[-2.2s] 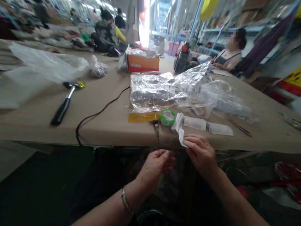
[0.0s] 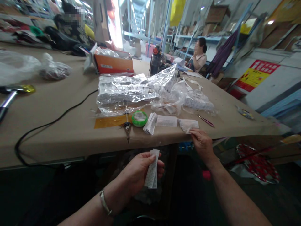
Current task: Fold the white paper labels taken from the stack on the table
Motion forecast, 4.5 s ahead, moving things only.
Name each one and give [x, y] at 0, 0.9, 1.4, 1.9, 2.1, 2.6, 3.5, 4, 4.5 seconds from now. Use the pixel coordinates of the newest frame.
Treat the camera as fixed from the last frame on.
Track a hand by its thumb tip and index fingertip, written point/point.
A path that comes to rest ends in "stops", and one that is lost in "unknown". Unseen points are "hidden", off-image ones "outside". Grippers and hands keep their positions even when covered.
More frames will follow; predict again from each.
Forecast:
white paper label: [152, 169] [142, 174] [140, 183] [137, 186] [136, 187] [133, 189] [132, 188] [120, 183] [114, 164]
white paper label: [187, 129] [140, 171] hidden hidden hidden hidden hidden hidden hidden
left hand: [158, 155]/[160, 156] [146, 157]/[146, 161] [148, 167]/[151, 171] [146, 173]/[147, 175] [146, 174]/[147, 175] [143, 175]/[144, 177] [142, 176]/[142, 182] [130, 169]/[131, 174] [118, 164]/[120, 174]
right hand: [191, 135]/[189, 133] [145, 179]/[140, 179] [146, 165]/[149, 163] [143, 169]/[141, 159] [141, 170]/[138, 161] [139, 166]/[140, 168] [139, 180]/[133, 169] [130, 166]/[130, 155] [116, 161]/[120, 163]

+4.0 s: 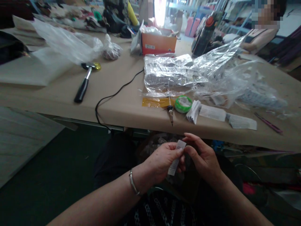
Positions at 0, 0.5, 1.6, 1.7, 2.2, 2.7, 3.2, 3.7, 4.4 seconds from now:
white paper label: [176, 159] [172, 140] [170, 127] [170, 127] [169, 134] hidden hidden hidden hidden
white paper label: hidden hidden hidden hidden hidden [198, 106] [200, 116] [200, 138] [195, 152]
left hand: [188, 150]/[186, 154] [176, 141]/[176, 151] [169, 125]/[170, 131] [168, 125]/[170, 130] [165, 130]/[168, 136] [163, 139]/[166, 140] [178, 145]/[180, 148] [205, 129]/[205, 134] [199, 141]/[199, 143]
right hand: [186, 147]/[184, 136] [175, 137]/[176, 141] [173, 127]/[173, 129] [172, 126]/[173, 128] [179, 129]/[178, 127] [197, 103]/[198, 101] [203, 125]/[199, 119] [206, 152]/[202, 150] [216, 126]/[218, 117]

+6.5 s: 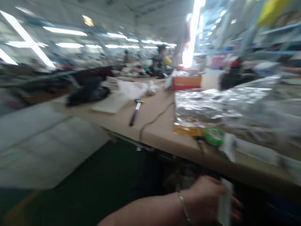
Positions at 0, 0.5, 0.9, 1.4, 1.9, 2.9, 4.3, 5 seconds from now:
white paper label: [225, 202] [227, 201] [228, 199] [246, 201] [233, 194] [232, 205] [215, 194] [202, 163]
white paper label: hidden hidden hidden [266, 191] [233, 191] hidden hidden hidden

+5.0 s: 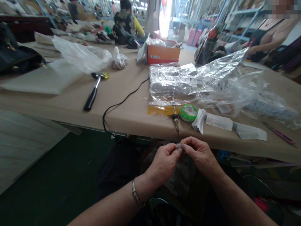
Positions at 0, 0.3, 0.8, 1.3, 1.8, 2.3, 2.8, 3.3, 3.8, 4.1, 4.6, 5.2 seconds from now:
white paper label: [179, 147] [179, 140] [178, 137] [178, 135] hidden hidden hidden hidden hidden hidden hidden hidden
white paper label: hidden hidden hidden hidden hidden [213, 131] [207, 158] [207, 164] [212, 169] [215, 169] [213, 169] [208, 173]
white paper label: hidden hidden hidden hidden hidden hidden hidden [233, 132] [212, 167] hidden hidden hidden
white paper label: hidden hidden hidden hidden hidden hidden hidden hidden hidden hidden [259, 135] [215, 163]
left hand: [183, 150]/[183, 156] [177, 140]/[179, 144] [176, 137]/[178, 141] [176, 134]/[177, 139] [176, 144]/[176, 139] [201, 150]/[203, 154] [212, 148]/[213, 150] [212, 152]/[215, 155] [216, 158]/[222, 162] [217, 159]/[224, 160] [218, 157]/[220, 160] [215, 158]/[220, 160]
right hand: [182, 145]/[182, 148] [180, 139]/[181, 143] [181, 138]/[181, 140] [181, 134]/[180, 137] [204, 139]/[204, 132] [218, 141]/[216, 138] [217, 139]/[227, 124] [233, 140]/[232, 140] [216, 175]/[213, 176] [218, 176]/[214, 176] [260, 147]/[261, 138] [222, 174]/[218, 171]

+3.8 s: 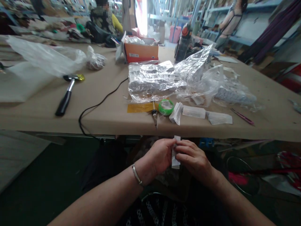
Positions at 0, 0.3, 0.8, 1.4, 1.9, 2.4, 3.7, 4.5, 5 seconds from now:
white paper label: [176, 153] [178, 152] [179, 153] [174, 157] [172, 149] [168, 150] [165, 164] [163, 167] [159, 149]
white paper label: hidden hidden [218, 119] [179, 147] hidden hidden hidden hidden hidden
left hand: [179, 144]/[183, 145] [181, 144]/[185, 144] [183, 142]/[185, 145] [180, 144]/[184, 145] [175, 142]/[177, 143] [174, 141]/[175, 147] [173, 155]/[174, 159] [170, 155]/[171, 161] [161, 149]/[163, 157]
right hand: [180, 157]/[177, 159] [180, 158]/[177, 158] [219, 130]/[220, 122] [183, 155]/[180, 153] [176, 158]/[171, 158] [183, 151]/[180, 139] [170, 156]/[168, 146] [169, 154]/[168, 151] [160, 148]/[163, 151]

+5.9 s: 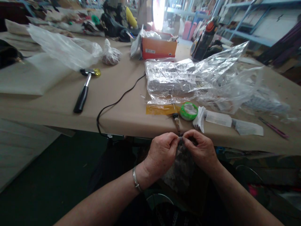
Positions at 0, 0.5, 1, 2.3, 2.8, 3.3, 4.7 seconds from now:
right hand: [184, 139]/[184, 142] [182, 137]/[182, 140] [183, 135]/[183, 138] [212, 121]/[211, 116] [204, 142]/[206, 127] [207, 146]/[207, 132] [223, 146]/[224, 132]

